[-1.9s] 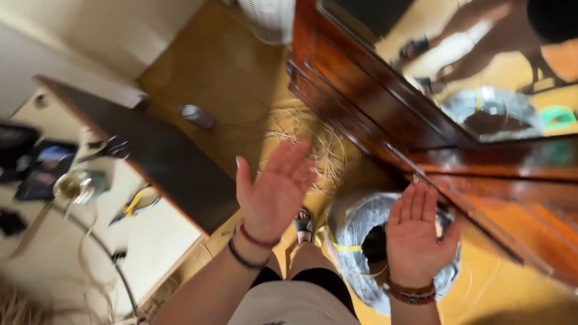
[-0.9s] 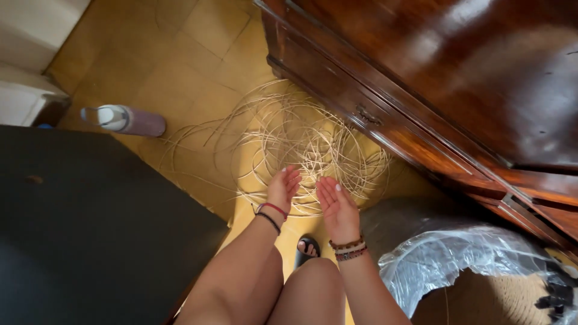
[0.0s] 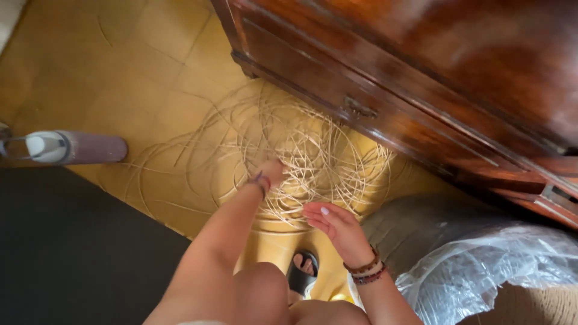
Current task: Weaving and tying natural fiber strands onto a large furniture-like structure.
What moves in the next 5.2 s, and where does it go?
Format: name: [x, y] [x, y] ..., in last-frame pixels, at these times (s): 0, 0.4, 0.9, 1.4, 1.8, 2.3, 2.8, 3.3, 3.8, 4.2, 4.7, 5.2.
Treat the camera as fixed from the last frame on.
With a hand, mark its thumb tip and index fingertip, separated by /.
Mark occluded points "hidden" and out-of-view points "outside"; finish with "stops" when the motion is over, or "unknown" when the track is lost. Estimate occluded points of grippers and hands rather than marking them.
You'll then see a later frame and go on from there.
left hand: [288, 174]/[283, 170] [312, 264]/[309, 257] unknown
right hand: [324, 212]/[311, 206] [350, 241]/[350, 211] unknown

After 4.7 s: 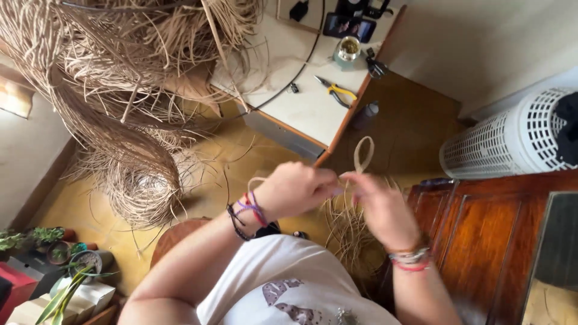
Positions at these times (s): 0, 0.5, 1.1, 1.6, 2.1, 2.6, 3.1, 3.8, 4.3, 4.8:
long tan fiber strand: [354, 173] [315, 158] [248, 126] [242, 120] [272, 145] [237, 125] [169, 124] [143, 125] [151, 120] [145, 107]
left hand: [333, 193]/[329, 189] [297, 164]/[293, 161] [212, 113]/[215, 114] [218, 123]/[226, 117] [239, 142]/[247, 133] [166, 127]/[170, 120] [131, 105]/[144, 99] [102, 115]/[125, 109] [93, 98]/[108, 91] [89, 83]/[91, 76]
right hand: [361, 193]/[344, 173] [334, 171]/[317, 156] [294, 142]/[282, 128] [275, 127]/[267, 124] [309, 135]/[301, 132] [303, 122]/[299, 131] [212, 112]/[206, 113] [193, 112]/[190, 113] [200, 134]/[193, 141] [197, 137]/[190, 135]

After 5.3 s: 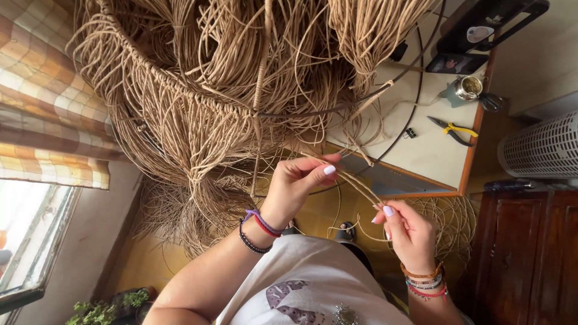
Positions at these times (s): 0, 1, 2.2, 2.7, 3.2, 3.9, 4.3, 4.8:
long tan fiber strand: [359, 186] [333, 167] [327, 183] [327, 169] [341, 169] [370, 162] [355, 165] [353, 168]
left hand: [328, 171]/[335, 168] [259, 167]/[256, 166] [285, 198]/[269, 188] [281, 188]/[280, 167] [282, 189]/[278, 193] [383, 186]/[366, 140] [324, 173]/[321, 171] [323, 174]/[322, 167]
right hand: [386, 212]/[379, 206] [415, 194]/[407, 192] [373, 187]/[368, 185] [381, 172]/[373, 171] [406, 164]/[395, 163] [373, 174]/[373, 176] [383, 144]/[374, 155] [382, 164]/[387, 175]

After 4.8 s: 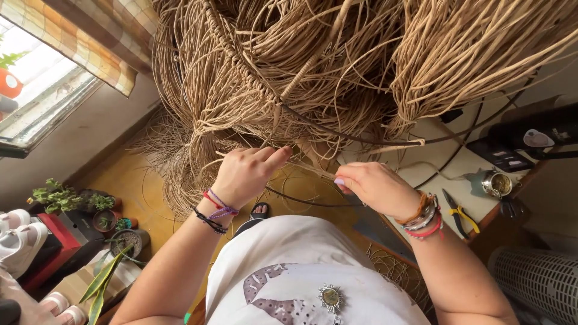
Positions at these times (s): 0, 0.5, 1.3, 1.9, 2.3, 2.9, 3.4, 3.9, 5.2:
long tan fiber strand: [314, 169] [314, 166] [335, 148] [339, 153] [350, 149] [333, 150] [332, 153] [331, 158] [328, 165]
left hand: [283, 159]/[286, 153] [290, 166]/[295, 156] [325, 155]/[328, 127] [336, 192]/[326, 187] [351, 129]/[349, 122] [329, 153]/[329, 141] [330, 165]/[326, 161] [322, 159]/[324, 161] [329, 193]/[321, 206]
right hand: [342, 177]/[342, 191] [349, 176]/[345, 176] [350, 134]/[346, 132] [340, 168]/[328, 163] [354, 148]/[364, 138] [344, 165]/[339, 158] [344, 165]/[337, 161] [343, 165]/[339, 164] [340, 170]/[334, 169]

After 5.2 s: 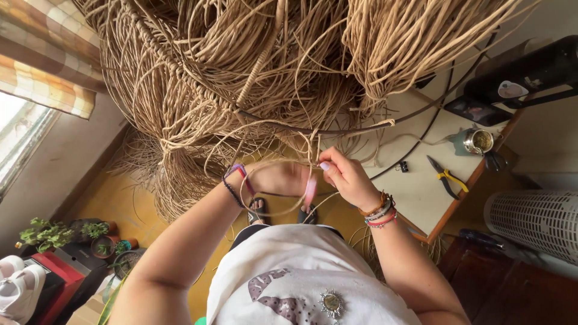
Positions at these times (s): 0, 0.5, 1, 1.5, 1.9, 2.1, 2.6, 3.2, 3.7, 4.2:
left hand: [315, 190]/[310, 204] [311, 174]/[309, 189] [281, 190]/[277, 198] [310, 181]/[303, 174] [272, 188]/[264, 190] [313, 183]/[299, 182] [276, 209]/[275, 202] [273, 205]/[269, 200] [307, 190]/[300, 191] [285, 146]/[304, 150]
right hand: [324, 163]/[318, 164] [324, 165]/[322, 176] [324, 161]/[322, 172] [320, 159]/[320, 172] [321, 160]/[322, 173] [319, 158]/[319, 172] [321, 162]/[322, 176] [319, 166]/[321, 179] [315, 166]/[313, 179] [313, 165]/[312, 179]

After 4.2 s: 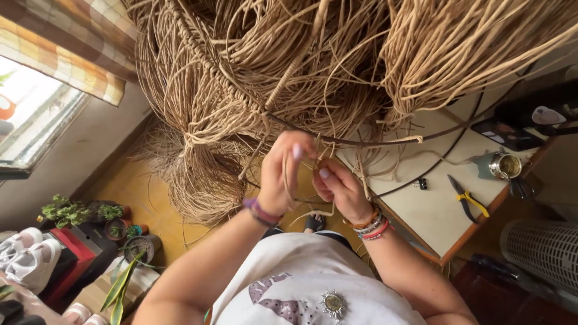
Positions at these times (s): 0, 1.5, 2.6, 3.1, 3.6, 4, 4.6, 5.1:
long tan fiber strand: [316, 159] [306, 160] [277, 134] [287, 129] hidden hidden hidden hidden
left hand: [300, 146]/[318, 151] [269, 158]/[284, 154] [272, 135]/[268, 150] [248, 131]/[235, 113] [438, 206]/[442, 198] outside [430, 323]/[435, 320] [366, 271]/[366, 272]
right hand: [325, 168]/[322, 181] [294, 176]/[288, 187] [284, 132]/[286, 125] [301, 131]/[307, 115] [386, 264]/[391, 261] outside outside [380, 295]/[391, 298]

